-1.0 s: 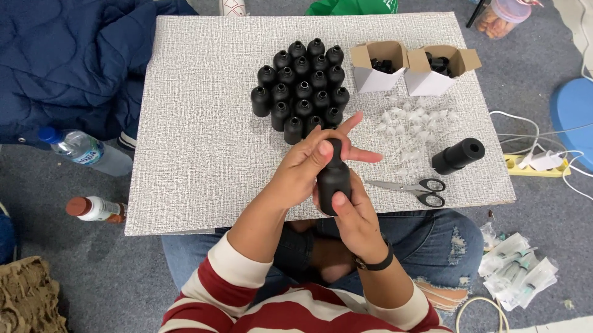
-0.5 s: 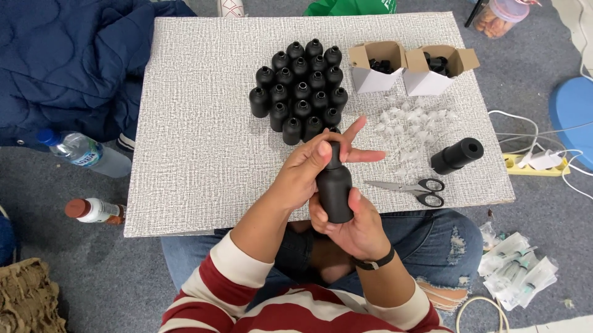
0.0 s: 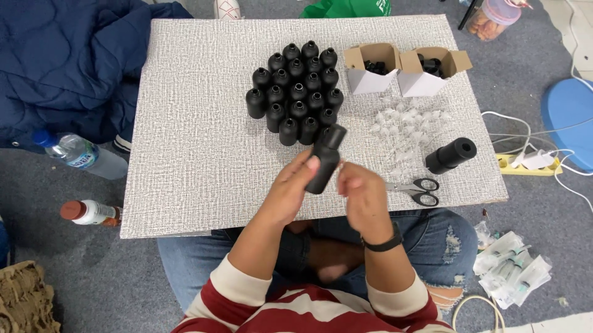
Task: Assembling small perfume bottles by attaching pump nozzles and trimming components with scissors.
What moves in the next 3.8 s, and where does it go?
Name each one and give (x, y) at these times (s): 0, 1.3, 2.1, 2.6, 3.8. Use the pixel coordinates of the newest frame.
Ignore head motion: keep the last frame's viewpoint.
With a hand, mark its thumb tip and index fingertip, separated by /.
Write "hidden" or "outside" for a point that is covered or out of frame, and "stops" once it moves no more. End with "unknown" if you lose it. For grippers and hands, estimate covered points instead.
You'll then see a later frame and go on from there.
black perfume bottle with cap: (323, 164) (322, 195) (322, 209) (322, 194) (311, 183)
left hand: (314, 160)/(325, 147) (330, 203)/(327, 206) (332, 222)/(330, 227) (335, 212)/(326, 208) (315, 192)/(315, 177)
right hand: (359, 179)/(339, 193) (333, 165)/(346, 190) (328, 173)/(341, 197) (326, 170)/(324, 183) (325, 150)/(318, 151)

